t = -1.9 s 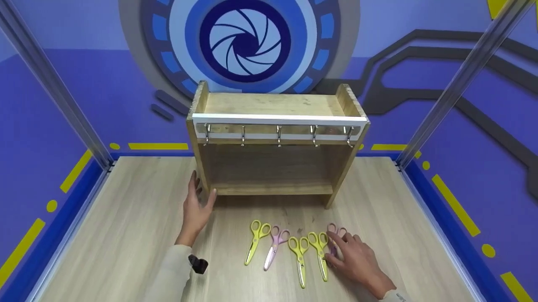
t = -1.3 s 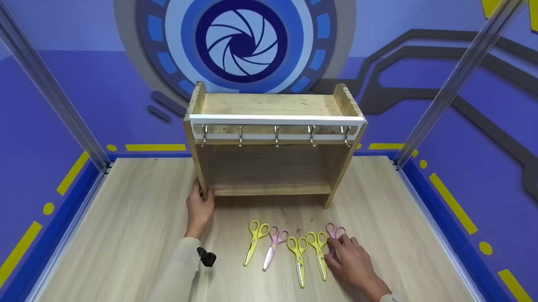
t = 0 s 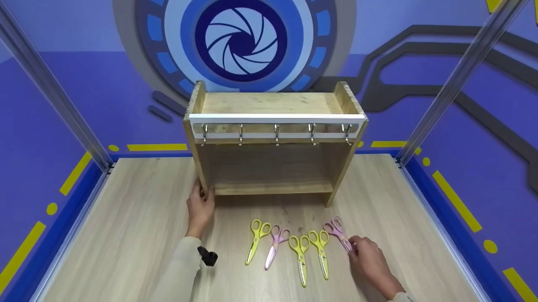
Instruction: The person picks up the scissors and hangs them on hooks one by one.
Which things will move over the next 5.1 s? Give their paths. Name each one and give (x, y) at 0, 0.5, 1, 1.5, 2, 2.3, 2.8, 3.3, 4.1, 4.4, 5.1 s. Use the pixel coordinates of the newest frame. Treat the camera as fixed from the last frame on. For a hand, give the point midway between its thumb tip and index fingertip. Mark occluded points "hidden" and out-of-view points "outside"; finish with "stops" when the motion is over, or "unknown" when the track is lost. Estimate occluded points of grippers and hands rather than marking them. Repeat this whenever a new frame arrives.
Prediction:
pink scissors: (340, 234) (340, 236) (349, 221) (355, 186) (356, 161) (351, 158) (348, 159) (345, 158) (342, 157) stops
right hand: (351, 249) (353, 252) (365, 233) (371, 198) (371, 174) (364, 173) (360, 175) (352, 175) (347, 177) (347, 178) (342, 180)

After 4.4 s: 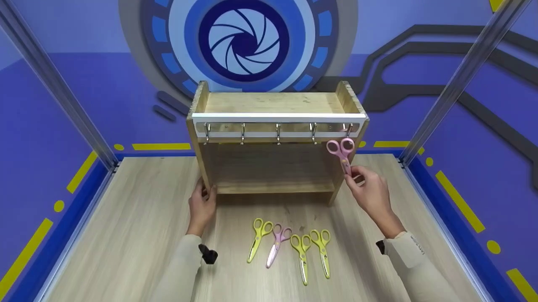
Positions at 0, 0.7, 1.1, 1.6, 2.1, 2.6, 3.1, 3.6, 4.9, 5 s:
right hand: (348, 177) (343, 179) (344, 179) (345, 186) (331, 217) (321, 245) (320, 252) (322, 253) (333, 255) (334, 256)

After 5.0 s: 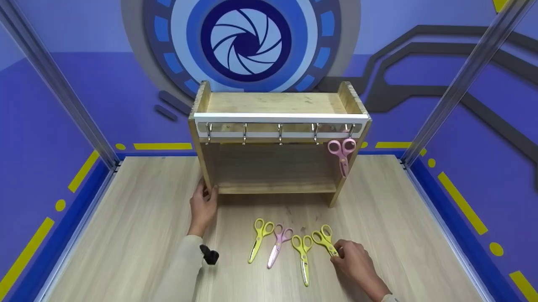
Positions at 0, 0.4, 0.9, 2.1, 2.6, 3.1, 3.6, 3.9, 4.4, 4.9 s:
yellow scissors: (328, 243) (329, 243) (329, 242) (335, 191) (332, 171) (325, 161) (319, 159) (316, 158) (310, 157) (310, 157)
right hand: (335, 258) (337, 259) (339, 258) (347, 202) (343, 183) (336, 173) (329, 173) (323, 174) (315, 177) (316, 178)

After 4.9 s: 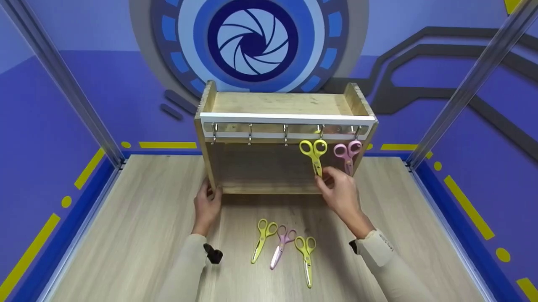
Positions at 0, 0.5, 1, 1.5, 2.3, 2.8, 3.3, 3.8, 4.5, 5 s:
yellow scissors: (307, 258) (307, 258) (307, 258) (307, 258) (308, 256) (316, 250) (319, 243) (318, 242) (319, 215) (307, 182)
right hand: (320, 179) (321, 180) (318, 216) (307, 250) (309, 261) (327, 258) (333, 255) (332, 253) (332, 226) (321, 194)

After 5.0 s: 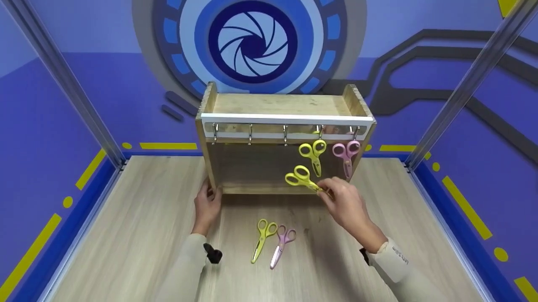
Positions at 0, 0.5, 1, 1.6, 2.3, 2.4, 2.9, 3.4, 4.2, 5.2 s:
yellow scissors: (307, 182) (295, 167) (289, 161) (287, 159) stops
right hand: (320, 194) (307, 179) (300, 174) (295, 175) (292, 177) (291, 177) (291, 177) (292, 187) (276, 243) (278, 257)

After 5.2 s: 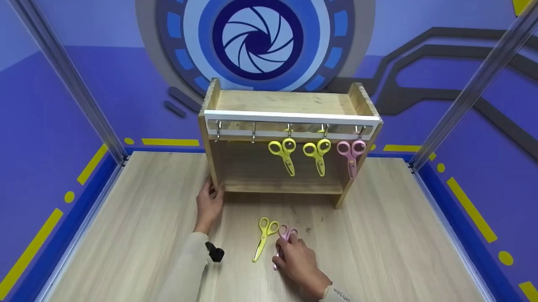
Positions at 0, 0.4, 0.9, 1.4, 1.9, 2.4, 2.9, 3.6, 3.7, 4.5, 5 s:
pink scissors: (284, 240) (287, 248) (293, 248) (293, 247) (292, 246) (292, 246) (289, 233) (271, 191) (267, 187) (257, 158) (257, 158)
right hand: (279, 256) (288, 261) (303, 253) (307, 252) (308, 255) (308, 255) (305, 242) (288, 202) (284, 199) (269, 177) (268, 178)

